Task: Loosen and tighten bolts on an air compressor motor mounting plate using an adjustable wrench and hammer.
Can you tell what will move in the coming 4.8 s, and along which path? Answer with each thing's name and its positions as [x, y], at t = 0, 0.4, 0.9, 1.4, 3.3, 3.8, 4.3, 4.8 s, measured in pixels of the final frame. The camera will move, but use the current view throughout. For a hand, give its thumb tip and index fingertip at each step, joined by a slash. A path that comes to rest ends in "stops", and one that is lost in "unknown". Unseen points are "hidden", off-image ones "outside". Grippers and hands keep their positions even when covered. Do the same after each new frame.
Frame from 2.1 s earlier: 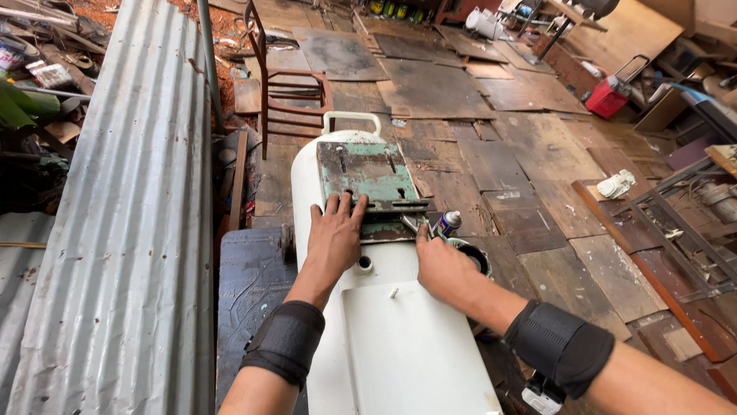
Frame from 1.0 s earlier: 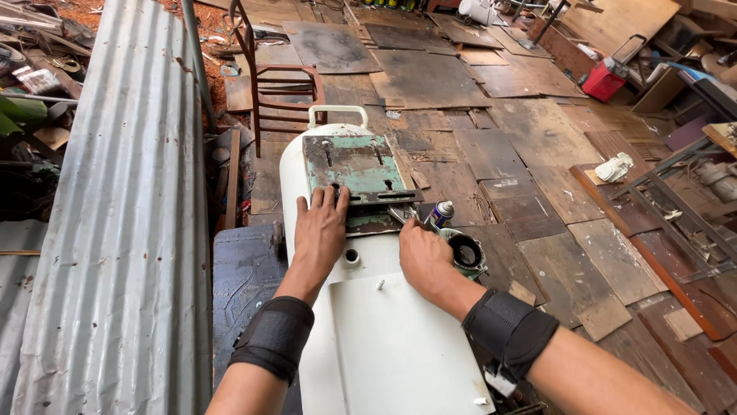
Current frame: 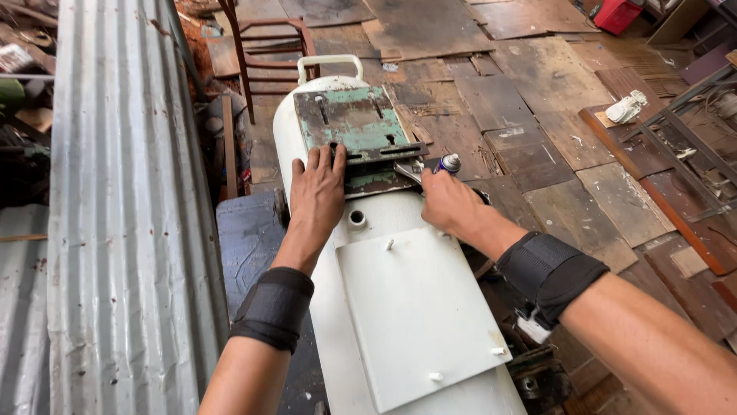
silver adjustable wrench: [419, 181] [412, 185] [434, 206] [437, 202] hidden hidden hidden [442, 217]
left hand: [332, 176]/[338, 144] [345, 194]/[339, 139] [448, 292]/[439, 280] [437, 252]/[425, 236] unknown
right hand: [436, 198]/[432, 185] [416, 199]/[419, 194] [428, 213]/[420, 180] [466, 256]/[441, 219] unknown

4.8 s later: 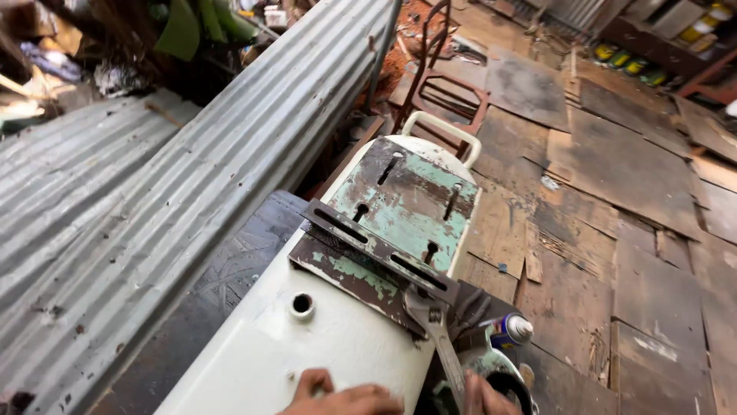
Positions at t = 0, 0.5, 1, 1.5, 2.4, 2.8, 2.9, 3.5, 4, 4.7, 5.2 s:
silver adjustable wrench: [447, 352] [432, 314] [452, 284] [444, 347] [398, 336] [407, 325] [403, 325] [422, 341] [418, 332] [416, 360] [414, 349]
left hand: outside/[388, 407] outside/[373, 380] outside/[382, 358] outside/[382, 367] [355, 412]/[356, 394] [346, 413]/[353, 389] [344, 411]/[353, 390] outside/[358, 392] outside/[384, 382] [350, 413]/[371, 382] [329, 414]/[359, 384]
right hand: [463, 400]/[471, 377] [451, 358]/[456, 354] [478, 316]/[482, 316] [444, 374]/[444, 389] [393, 335]/[380, 348] [399, 333]/[387, 349] [390, 330]/[378, 344] [411, 342]/[403, 356] [409, 342]/[404, 352] [413, 365]/[399, 377] [407, 382]/[426, 344]

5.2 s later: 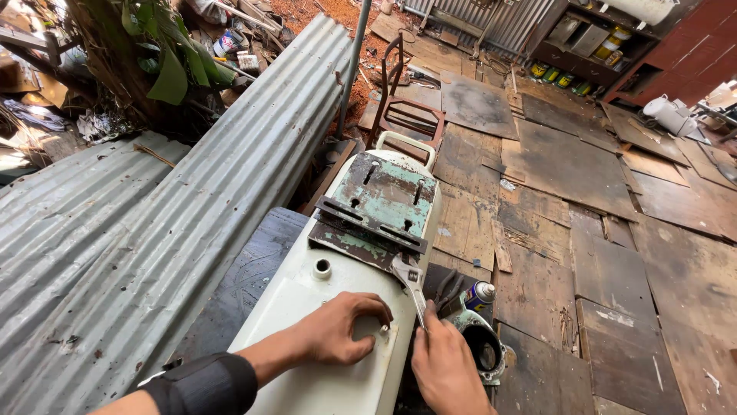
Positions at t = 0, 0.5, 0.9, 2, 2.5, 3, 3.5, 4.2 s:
silver adjustable wrench: [420, 305] [400, 285] [400, 287] [405, 285] [395, 273] [401, 278] [399, 274] [401, 271]
left hand: [367, 343]/[384, 326] [350, 357]/[381, 327] [353, 356]/[383, 331] [356, 360]/[385, 327] stops
right hand: [418, 329]/[428, 303] [389, 310]/[410, 288] [384, 319]/[411, 286] [394, 305]/[402, 298] [377, 297]/[388, 293] [389, 294]/[393, 294] [392, 285]/[398, 280] [397, 278]/[401, 281]

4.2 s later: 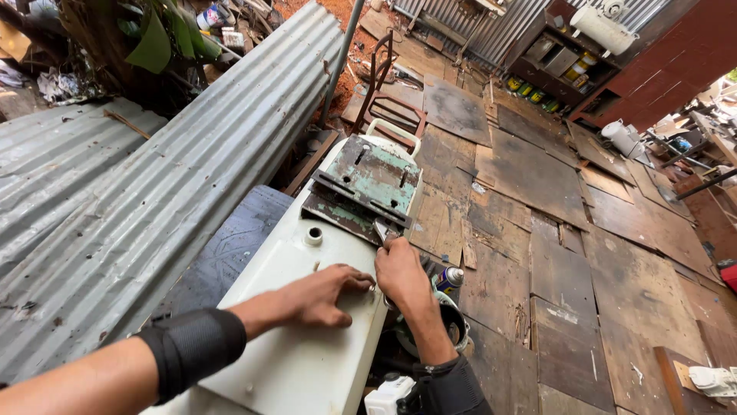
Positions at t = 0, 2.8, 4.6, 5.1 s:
silver adjustable wrench: [387, 243] [396, 258] hidden hidden
left hand: [343, 320]/[366, 284] [361, 326]/[369, 314] unknown
right hand: [383, 249]/[386, 254] [367, 284]/[374, 276] unknown

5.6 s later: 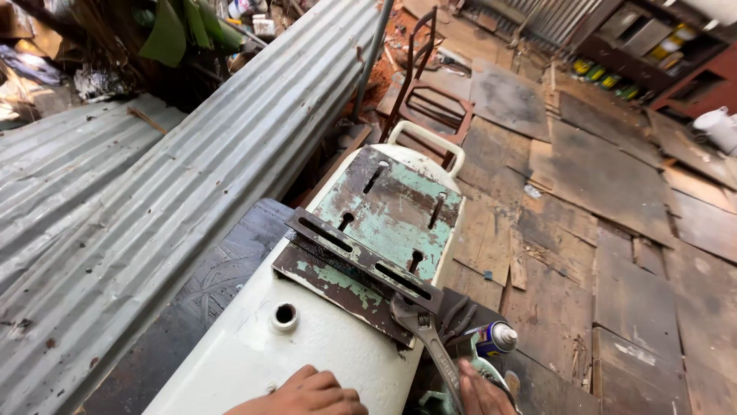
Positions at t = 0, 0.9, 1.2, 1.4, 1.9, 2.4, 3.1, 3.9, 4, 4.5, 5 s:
silver adjustable wrench: [444, 364] [453, 319] [454, 343] [450, 381] [424, 396] [399, 374] [388, 394] [358, 368] [357, 367] [353, 366] [349, 363]
left hand: outside/[359, 409] outside/[368, 393] outside/[366, 391] outside/[364, 393] outside/[364, 400] outside/[369, 392] outside/[380, 366] outside/[349, 342] outside/[348, 340] [344, 405]/[349, 338] [337, 400]/[349, 337]
right hand: [467, 392]/[469, 377] [476, 352]/[478, 349] [459, 369]/[479, 380] outside [431, 395]/[409, 410] [402, 374]/[381, 371] [393, 370]/[369, 375] [363, 344]/[372, 368] [362, 340]/[370, 365] [364, 338]/[357, 360] [361, 337]/[353, 360]

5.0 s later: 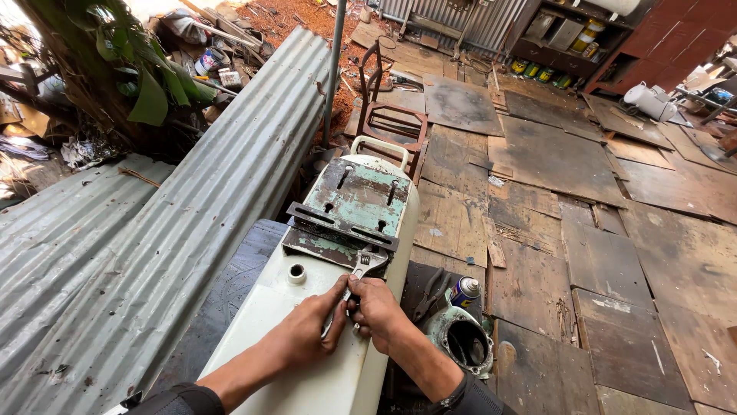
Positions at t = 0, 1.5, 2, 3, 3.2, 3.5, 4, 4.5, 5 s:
dark metal hammer: hidden hidden [421, 387] [428, 400] [439, 408] outside [351, 395] outside [351, 400]
left hand: [342, 314]/[343, 274] [341, 321]/[336, 276] [343, 311]/[348, 307] [347, 306]/[357, 301] [348, 307]/[356, 303] [347, 306]/[357, 302] [347, 304]/[358, 302] [347, 302]/[360, 298] [347, 299]/[362, 295]
right hand: [352, 278]/[350, 294] [349, 273]/[347, 290] [429, 334]/[431, 349] outside/[444, 402] outside outside/[384, 413] outside/[374, 395] outside/[370, 401] outside/[374, 391]

